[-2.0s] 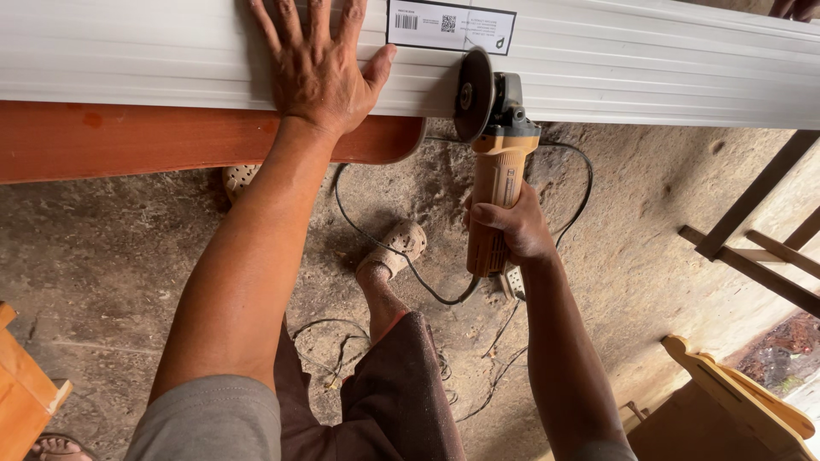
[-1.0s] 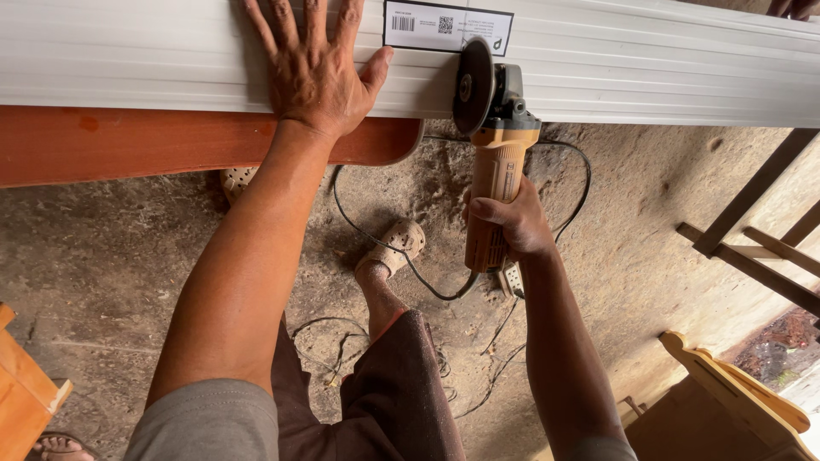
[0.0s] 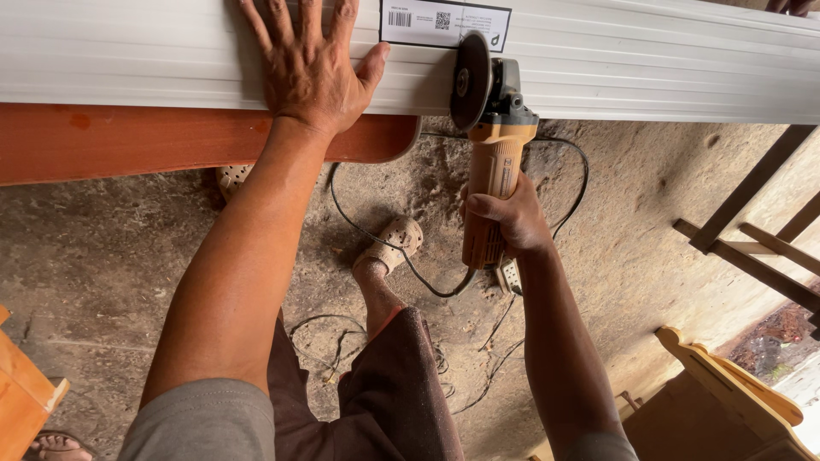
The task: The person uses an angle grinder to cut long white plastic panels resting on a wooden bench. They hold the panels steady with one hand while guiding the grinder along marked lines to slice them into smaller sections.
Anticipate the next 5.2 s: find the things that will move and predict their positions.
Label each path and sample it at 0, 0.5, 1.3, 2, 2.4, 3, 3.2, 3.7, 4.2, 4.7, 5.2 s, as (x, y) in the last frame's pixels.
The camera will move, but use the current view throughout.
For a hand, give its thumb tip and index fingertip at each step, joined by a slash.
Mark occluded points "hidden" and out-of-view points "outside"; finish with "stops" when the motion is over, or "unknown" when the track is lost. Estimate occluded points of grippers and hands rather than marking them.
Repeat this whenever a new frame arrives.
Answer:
orange angle grinder: (495, 154) (495, 151) (493, 146) (494, 142) (494, 139) (495, 133) (494, 131) (494, 128) (495, 125) (494, 121) (495, 118)
left hand: (383, 38)/outside (383, 40)/outside (382, 44)/outside (384, 49)/outside (385, 56)/outside (383, 53)/outside (383, 55)/outside (382, 52)/outside (382, 58)/outside (380, 62)/outside (378, 64)/outside
right hand: (467, 201)/(474, 181) (467, 197)/(475, 178) (467, 193)/(473, 177) (466, 187)/(473, 171) (467, 185)/(474, 168) (466, 180)/(474, 165) (466, 178)/(474, 163) (466, 176)/(473, 161) (466, 170)/(474, 156) stops

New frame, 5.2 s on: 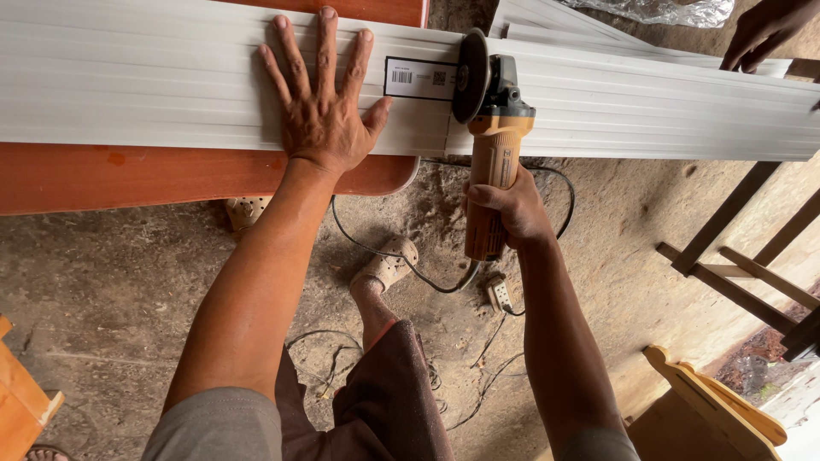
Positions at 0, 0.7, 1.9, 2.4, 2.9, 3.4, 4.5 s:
orange angle grinder: (495, 146) (494, 139) (482, 174) (480, 194) (483, 228) (543, 307) (553, 435)
left hand: (387, 97)/(364, 30) (385, 99)/(363, 32) (387, 86)/(360, 22) (388, 87)/(360, 18) (381, 82)/(354, 20) (490, 401)/(486, 396) outside
right hand: (468, 191)/(474, 176) (469, 183)/(477, 164) (459, 215)/(469, 197) (456, 233)/(465, 213) (461, 263)/(466, 243) (515, 319)/(512, 304) (552, 431)/(535, 407)

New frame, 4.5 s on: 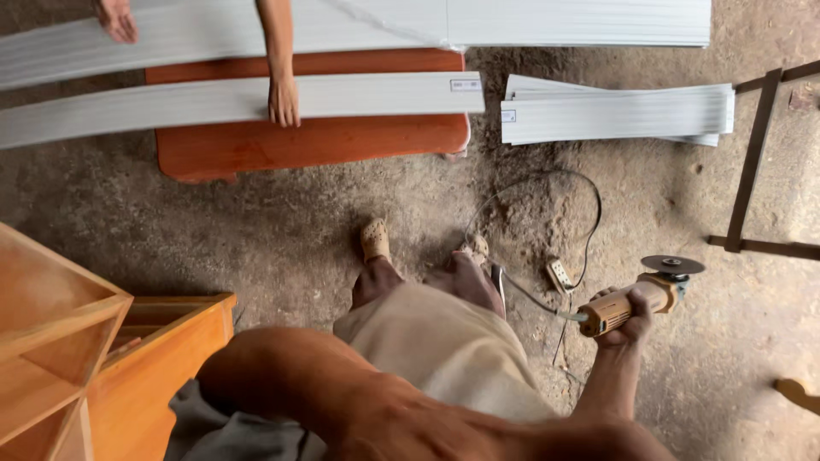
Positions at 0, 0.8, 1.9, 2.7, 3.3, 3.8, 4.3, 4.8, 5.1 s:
orange angle grinder: (641, 297) (631, 332) (597, 279) (605, 293) (607, 284) (622, 282) stops
left hand: outside (337, 440)/(412, 440) (314, 271)/(317, 262) (311, 168)/(312, 162) (332, 176)/(332, 170) (354, 190)/(354, 185) (349, 190)/(348, 184) (350, 184)/(349, 180) (351, 183)/(350, 179)
right hand: (634, 287)/(615, 284) (628, 324)/(613, 319) (595, 264)/(586, 266) (599, 281)/(583, 280) (597, 274)/(589, 278) (615, 273)/(598, 273) (618, 274)/(602, 272) (618, 270)/(604, 269) (621, 274)/(610, 274)

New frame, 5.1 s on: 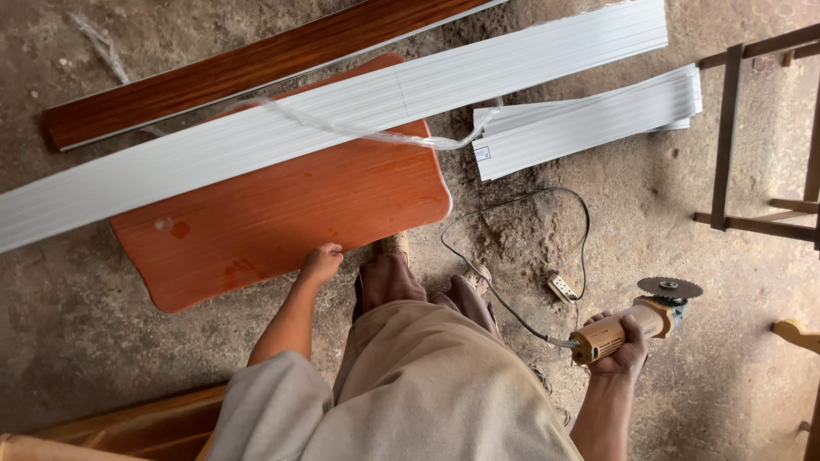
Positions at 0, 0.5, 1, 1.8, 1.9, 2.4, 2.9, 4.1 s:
orange angle grinder: (633, 323) (634, 327) (640, 314) (588, 268) (587, 272) (580, 271) (569, 252) (565, 238)
long white plastic panel: (320, 118) (320, 118) (320, 118) (320, 118) (320, 118) (320, 118) (320, 118) (343, 88)
strip of clear plastic wrap: (365, 133) (365, 133) (365, 133) (323, 123) (307, 148) (232, 88) (345, 95) (217, 33)
left hand: (341, 252)/(340, 244) (343, 248)/(343, 241) (338, 240)/(339, 234) (330, 140)/(332, 137) (319, 167)/(317, 159) (256, 120)/(247, 107) (369, 107)/(375, 96) (311, 140)/(320, 80)
right hand: (625, 318)/(616, 312) (627, 322)/(616, 314) (627, 317)/(618, 305) (579, 272)/(568, 277) (578, 275)/(564, 280) (568, 274)/(561, 279) (557, 255)/(549, 261) (551, 244)/(549, 252)

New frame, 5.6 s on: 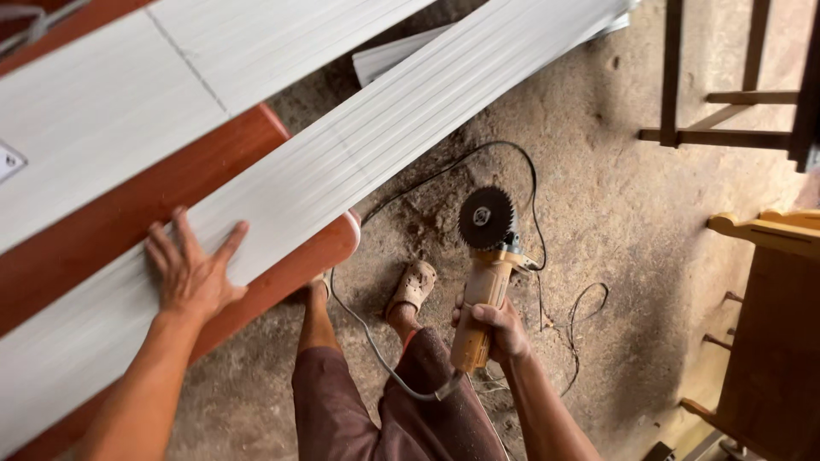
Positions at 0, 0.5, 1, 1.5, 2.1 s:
orange angle grinder: (486, 284) (446, 267) (472, 270) (442, 242) (447, 223)
long white plastic panel: (263, 211) (197, 220) (162, 235) stops
left hand: (246, 296)/(242, 222) (240, 271)/(221, 198) (106, 205)/(28, 140) (437, 355)/(436, 347) (466, 327)/(458, 324)
right hand: (474, 309)/(467, 288) (434, 302)/(433, 280) (459, 302)/(457, 275) (427, 275)/(423, 257) (430, 263)/(433, 249)

